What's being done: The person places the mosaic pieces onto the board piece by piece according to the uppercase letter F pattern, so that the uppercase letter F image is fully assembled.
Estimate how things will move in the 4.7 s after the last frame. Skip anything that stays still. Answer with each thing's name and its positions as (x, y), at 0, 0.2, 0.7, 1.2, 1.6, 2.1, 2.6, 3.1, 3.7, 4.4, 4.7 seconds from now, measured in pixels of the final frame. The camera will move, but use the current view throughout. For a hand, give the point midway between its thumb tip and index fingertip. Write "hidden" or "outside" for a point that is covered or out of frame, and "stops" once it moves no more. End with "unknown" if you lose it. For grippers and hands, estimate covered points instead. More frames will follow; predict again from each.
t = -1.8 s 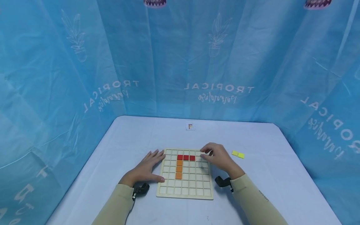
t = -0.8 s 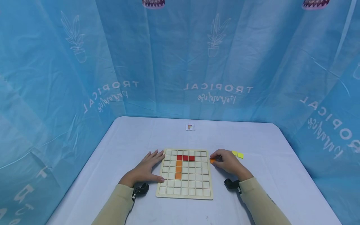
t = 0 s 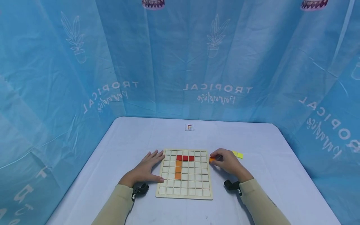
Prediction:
orange square tile: (212, 160) (210, 160) (197, 166) (182, 179) (177, 183) stops
right hand: (206, 159) (205, 158) (191, 165) (176, 178) (172, 182) (171, 184) (171, 183) (172, 182) (191, 171) (235, 155) (235, 156)

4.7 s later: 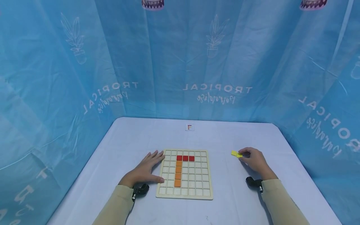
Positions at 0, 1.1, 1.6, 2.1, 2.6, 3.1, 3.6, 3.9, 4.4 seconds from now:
yellow square tile: (239, 156) (223, 158) (199, 166) (185, 169) stops
right hand: (235, 156) (218, 157) (194, 165) (181, 169) (180, 169) (190, 160) (221, 147) (227, 151) (228, 153)

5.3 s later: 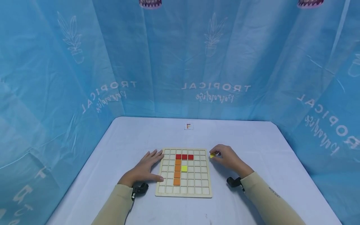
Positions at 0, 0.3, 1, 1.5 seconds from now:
yellow square tile: (212, 156) (203, 160) (189, 168) (189, 168)
right hand: (207, 155) (197, 159) (185, 168) (184, 168)

